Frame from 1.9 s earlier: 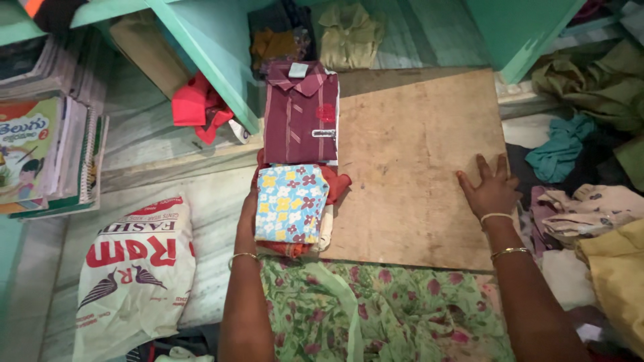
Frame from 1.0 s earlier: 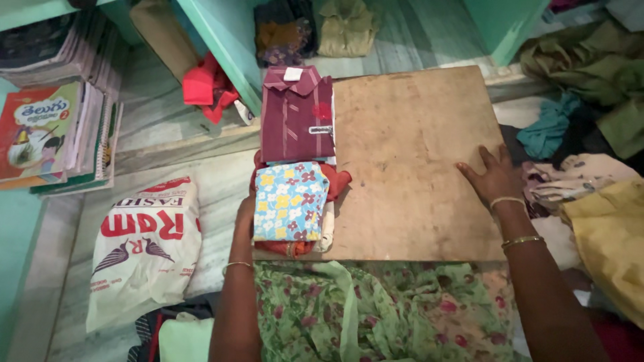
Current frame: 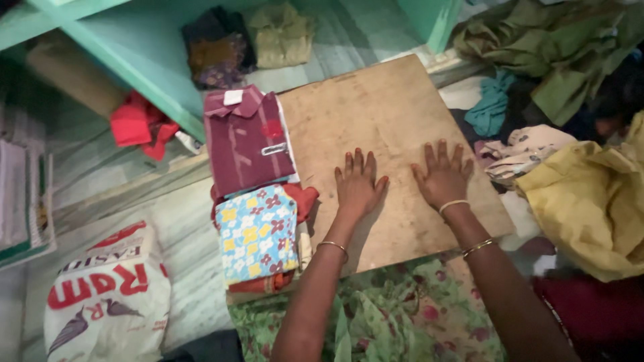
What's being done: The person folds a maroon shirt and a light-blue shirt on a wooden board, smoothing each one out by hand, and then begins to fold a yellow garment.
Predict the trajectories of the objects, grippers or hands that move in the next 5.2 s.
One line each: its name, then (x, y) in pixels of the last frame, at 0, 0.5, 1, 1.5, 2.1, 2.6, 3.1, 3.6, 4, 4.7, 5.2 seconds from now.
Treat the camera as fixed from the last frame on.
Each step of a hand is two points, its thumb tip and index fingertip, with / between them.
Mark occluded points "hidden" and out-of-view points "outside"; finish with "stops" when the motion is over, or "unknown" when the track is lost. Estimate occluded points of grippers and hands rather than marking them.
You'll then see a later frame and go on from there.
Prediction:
light-blue shirt: (490, 105) (490, 105) (490, 105) (486, 107) (461, 86) (385, 162) (375, 166) (380, 164) (390, 169) (380, 136) (378, 79)
left hand: (386, 180)/(370, 154) (394, 167)/(377, 156) (409, 147)/(394, 141) (408, 146)/(395, 137) (388, 125)/(387, 123) (328, 151)/(345, 140) (314, 163)/(336, 148) (305, 146)/(319, 133) (348, 153)/(335, 131) (308, 103)/(301, 89) outside
right hand: (413, 168)/(429, 144) (410, 168)/(422, 144) (435, 133)/(439, 125) (455, 133)/(486, 126) (451, 112)/(447, 101) (383, 173)/(389, 146) (369, 171)/(375, 145) (343, 202)/(338, 159) (359, 169)/(353, 153) (473, 79)/(458, 63) outside

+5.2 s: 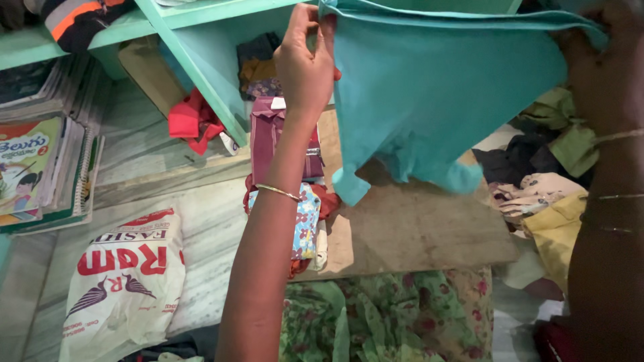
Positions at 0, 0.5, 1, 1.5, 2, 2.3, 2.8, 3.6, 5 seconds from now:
light-blue shirt: (433, 90) (415, 88) (428, 39) (410, 153) stops
left hand: (328, 14)/(326, 18) (351, 17)/(347, 3) (351, 16)/(345, 8) (361, 218)/(366, 208) (395, 186)/(392, 172) (400, 204)/(382, 179) (405, 207)/(386, 181) (397, 185)/(391, 166) (373, 160)/(369, 149)
right hand: (570, 47)/(578, 37) (534, 17)/(535, 9) (536, 16)/(538, 11) (482, 216)/(475, 207) (406, 183)/(408, 173) (416, 198)/(436, 176) (431, 203)/(455, 184) (400, 183)/(410, 162) (425, 173)/(444, 154)

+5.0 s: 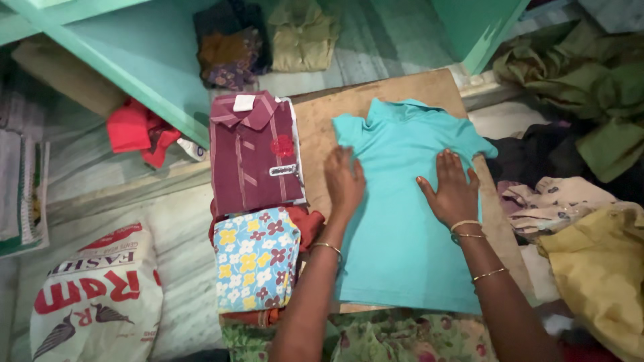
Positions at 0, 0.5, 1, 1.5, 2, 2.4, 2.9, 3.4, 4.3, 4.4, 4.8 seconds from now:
left hand: (356, 162)/(350, 149) (350, 131)/(344, 133) (355, 124)/(345, 125) (319, 100)/(306, 77) (383, 157)/(372, 135) (384, 149)/(363, 125) (393, 155)/(378, 129) (392, 152)/(379, 126) (378, 139)/(357, 120) (376, 134)/(353, 116) (373, 131)/(350, 110)
right hand: (419, 179)/(442, 153) (418, 179)/(440, 153) (417, 178)/(438, 154) (417, 177)/(438, 152) (415, 177)/(437, 152) (416, 176)/(437, 152) (415, 176)/(437, 152) (378, 154)/(391, 129) (426, 140)/(445, 119) (422, 140)/(440, 116) (417, 136)/(436, 112)

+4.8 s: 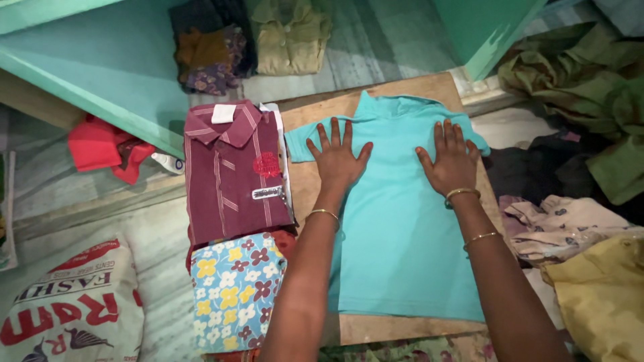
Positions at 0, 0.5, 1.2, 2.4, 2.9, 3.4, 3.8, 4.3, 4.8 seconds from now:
light-blue shirt: (402, 201) (402, 201) (402, 201) (402, 201) (404, 220) (410, 199) (432, 178) (445, 262) (382, 265)
left hand: (371, 145)/(346, 120) (400, 206)/(394, 174) (376, 231)/(356, 200) (377, 298)/(363, 260) (371, 320)/(358, 280) (322, 252)/(318, 232) (305, 188)/(298, 171) (461, 285)/(459, 232) (411, 200)/(427, 164)
right hand: (419, 150)/(439, 124) (388, 195)/(397, 168) (403, 227)/(430, 196) (458, 268)/(489, 237) (479, 251)/(483, 231) (540, 226)/(539, 210) (640, 194)/outside (458, 179)/(456, 123) (421, 233)/(456, 175)

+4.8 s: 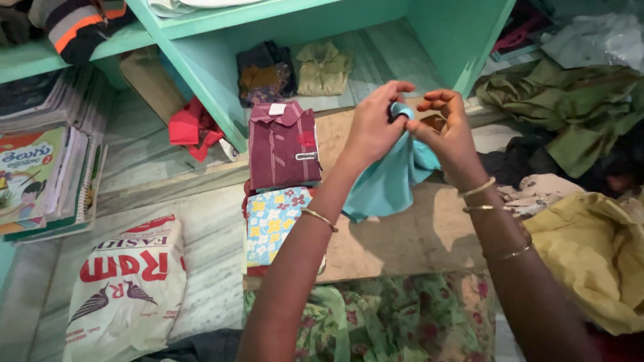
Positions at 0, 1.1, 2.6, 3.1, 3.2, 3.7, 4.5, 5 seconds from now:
light-blue shirt: (390, 176) (403, 134) (397, 98) (422, 108) (425, 112) (408, 149) (392, 169) (396, 176)
left hand: (405, 112)/(411, 86) (425, 36)/(425, 17) (290, 3)/(278, 20) (325, 55)/(308, 39) (327, 57)/(308, 40) (318, 52)/(309, 43) (378, 182)/(365, 163) (385, 190)/(371, 170)
right hand: (411, 127)/(427, 96) (414, 157)/(435, 130) unknown

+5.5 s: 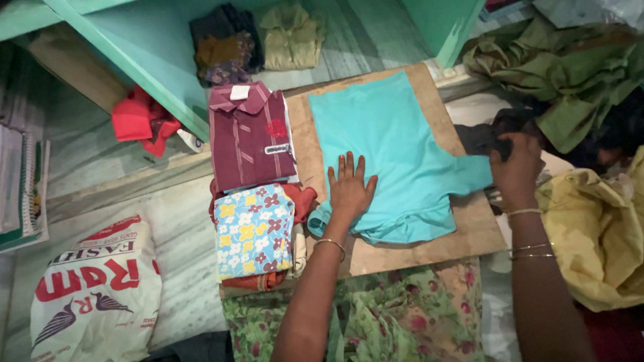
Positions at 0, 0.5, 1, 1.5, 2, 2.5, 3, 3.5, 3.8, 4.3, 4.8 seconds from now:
left hand: (375, 177)/(360, 156) (426, 223)/(421, 216) (405, 210)/(402, 210) (394, 197)/(394, 197) (386, 190)/(387, 191) (384, 187)/(385, 188) (378, 182)/(379, 179) (384, 181)/(384, 177) (404, 191)/(394, 178) (411, 194)/(413, 184) (412, 226)/(401, 202)
right hand: (488, 154)/(500, 140) (426, 179)/(428, 171) (419, 209)/(421, 204) (430, 202)/(436, 193) (444, 190)/(443, 187) (448, 189)/(451, 180) (448, 197)/(451, 184) (448, 186)/(451, 179) (445, 183)/(451, 178) (433, 198)/(452, 186) (439, 198)/(447, 193)

